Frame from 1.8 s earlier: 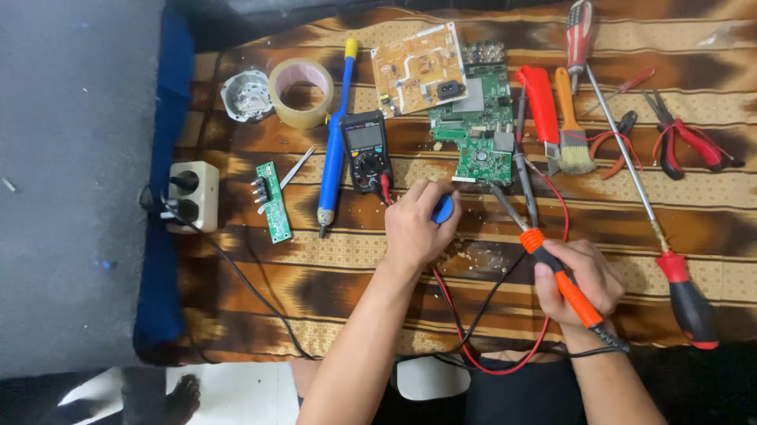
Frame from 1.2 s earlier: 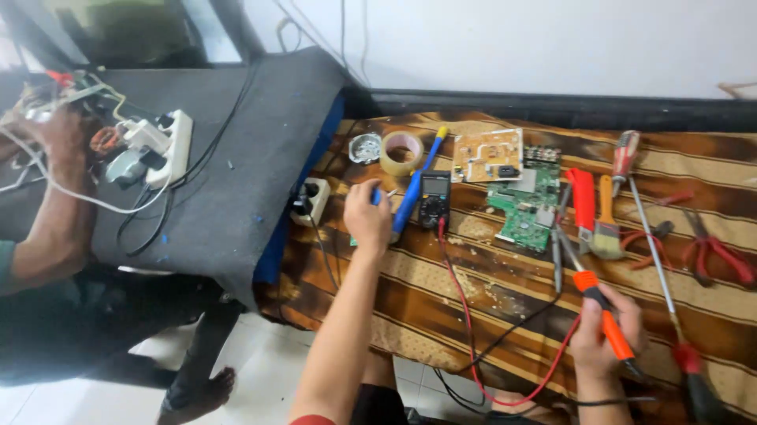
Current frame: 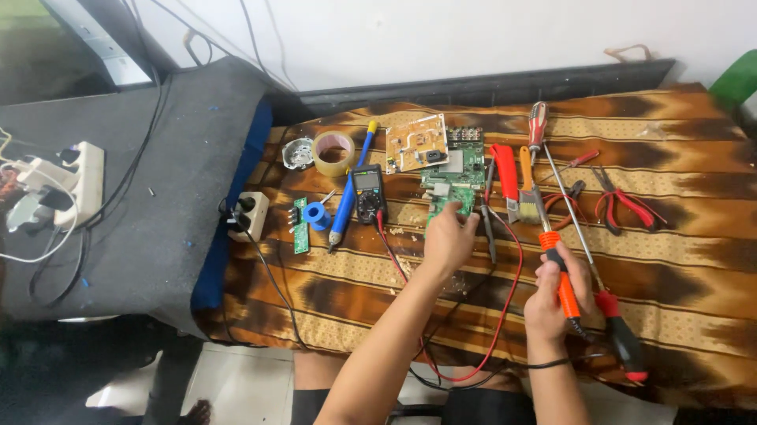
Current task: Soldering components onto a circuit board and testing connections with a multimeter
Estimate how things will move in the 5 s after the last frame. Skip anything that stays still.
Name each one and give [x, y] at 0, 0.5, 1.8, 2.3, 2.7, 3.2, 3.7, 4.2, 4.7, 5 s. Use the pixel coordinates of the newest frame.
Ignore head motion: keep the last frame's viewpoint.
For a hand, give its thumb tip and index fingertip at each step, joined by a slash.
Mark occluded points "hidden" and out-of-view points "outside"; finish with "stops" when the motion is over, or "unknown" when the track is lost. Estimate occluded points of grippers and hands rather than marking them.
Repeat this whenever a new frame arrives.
orange soldering iron: [554, 257] [546, 248] [506, 244] [502, 242] [502, 241] [492, 236] [488, 235] [494, 238] [489, 233] [488, 232]
left hand: [477, 217]/[464, 209] [453, 226]/[458, 178] [463, 217]/[442, 180] [465, 218]/[443, 180] [464, 219]/[442, 179] [455, 216]/[438, 177] stops
right hand: [555, 260]/[561, 245] [553, 259]/[556, 238] [509, 252]/[510, 235] [506, 250]/[505, 234] [505, 250]/[505, 233] [495, 245]/[492, 230] [490, 243]/[490, 229] [497, 244]/[497, 232] [492, 240]/[490, 228] [490, 239]/[488, 228]

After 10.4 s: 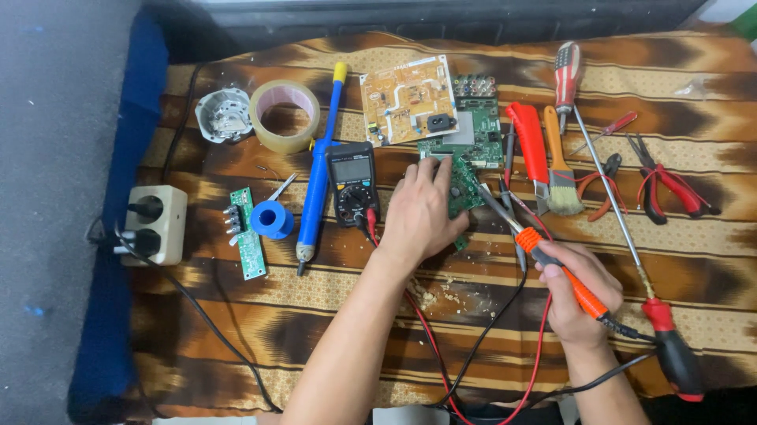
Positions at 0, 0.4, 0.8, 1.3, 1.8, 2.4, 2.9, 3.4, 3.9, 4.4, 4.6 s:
orange soldering iron: [544, 255] [579, 256] [613, 179] [385, 55] [596, 177] [574, 203] [592, 191] [583, 183] stops
left hand: [468, 214]/[445, 156] [465, 213]/[445, 154] [472, 214]/[448, 161] [470, 221]/[451, 165] [465, 203]/[446, 146] [462, 198]/[441, 150] [454, 205]/[446, 158] [448, 205]/[446, 160] stops
right hand: [554, 265]/[545, 247] [593, 269]/[583, 241] [635, 191]/[619, 163] [384, 56]/[378, 40] [611, 178]/[604, 168] [593, 195]/[578, 195] [612, 182]/[598, 188] [603, 168]/[579, 177] stops

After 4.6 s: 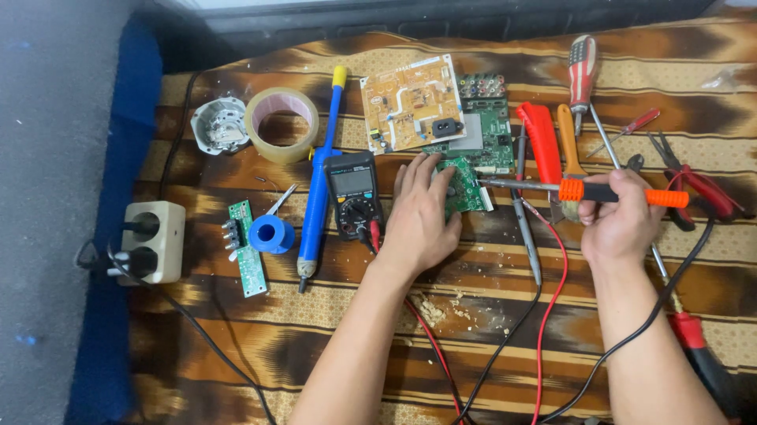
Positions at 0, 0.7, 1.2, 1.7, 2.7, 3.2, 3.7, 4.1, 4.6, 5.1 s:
orange soldering iron: [597, 191] [603, 193] [459, 201] [155, 152] [201, 162] stops
green L-shaped circuit board: [462, 189] [463, 188] [430, 178] [430, 178] [447, 172] [444, 189] [451, 197] [456, 200] [499, 206] [510, 215]
orange-handled wire cutters: [634, 165] [634, 165] [634, 165] [634, 165] [634, 165] [634, 165] [635, 171] [617, 201] stops
long screwdriver with red and black handle: [675, 302] [675, 302] [675, 302] [675, 302] [675, 302] [675, 302] [704, 308] [712, 311] stops
left hand: [454, 216]/[451, 169] [454, 216]/[450, 167] [477, 244]/[450, 272] [159, 167]/[159, 177] [507, 252]/[501, 222] [467, 195]/[453, 155] [458, 198]/[431, 163] [474, 201]/[452, 180] [534, 211]/[529, 192] [546, 225]/[548, 208]
right hand: [617, 177]/[593, 185] [624, 180]/[604, 187] [449, 222]/[454, 188] [523, 265]/[523, 245] [557, 251]/[553, 234] [551, 245]/[545, 233] [608, 211]/[618, 191] [674, 227]/[677, 202] [602, 213]/[568, 223] [574, 221]/[553, 210]

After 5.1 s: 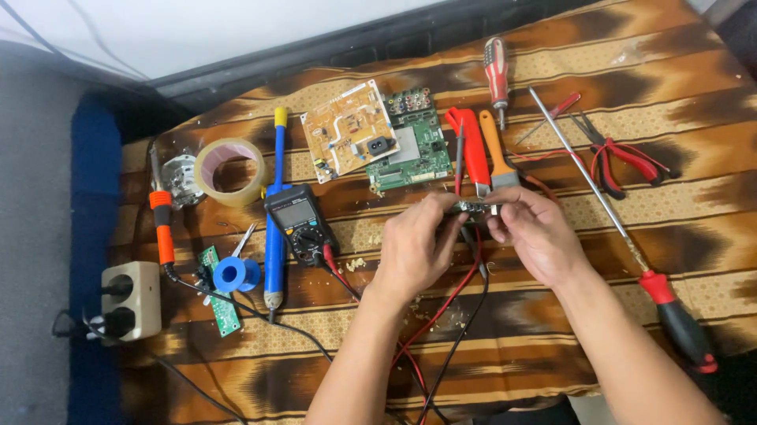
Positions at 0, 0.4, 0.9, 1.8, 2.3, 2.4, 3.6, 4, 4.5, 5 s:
green L-shaped circuit board: [471, 209] [465, 208] [465, 204] [462, 213] stops
left hand: [465, 217]/[462, 202] [454, 209]/[449, 191] [451, 206]/[443, 190] [443, 206]/[440, 188] [443, 205]/[438, 189] [444, 205]/[439, 189] [438, 205]/[432, 194] [436, 207]/[430, 194] [436, 202]/[430, 190] [437, 207]/[435, 195]
right hand: [502, 207]/[486, 200] [487, 207]/[489, 205] [481, 214]/[496, 191] [499, 196]/[483, 189] [475, 211]/[483, 191] [480, 206]/[485, 193] [472, 206]/[475, 196] [483, 200]/[474, 206] [472, 203]/[474, 197] [485, 196]/[478, 210]

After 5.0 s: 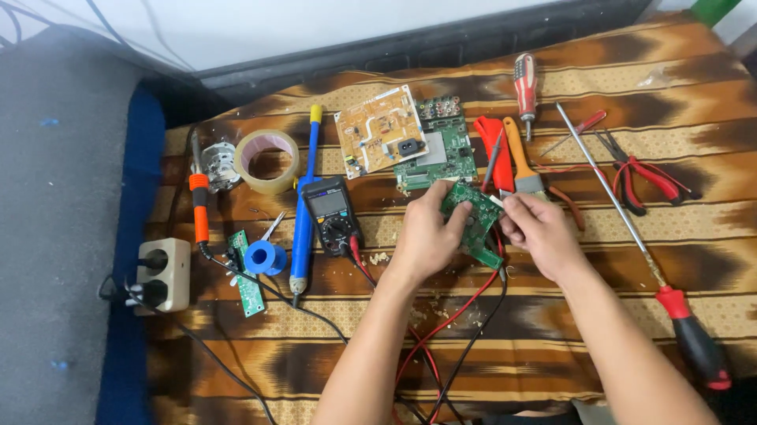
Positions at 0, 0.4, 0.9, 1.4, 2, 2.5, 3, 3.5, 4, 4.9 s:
right hand: [507, 201]/[500, 215] [499, 204]/[502, 204] [500, 206]/[503, 205] [499, 209]/[503, 209] [504, 210]/[506, 206] [504, 211]/[502, 210] [502, 212]/[504, 217] [504, 213]/[504, 218] [506, 210]/[507, 214] [522, 198]/[514, 229]

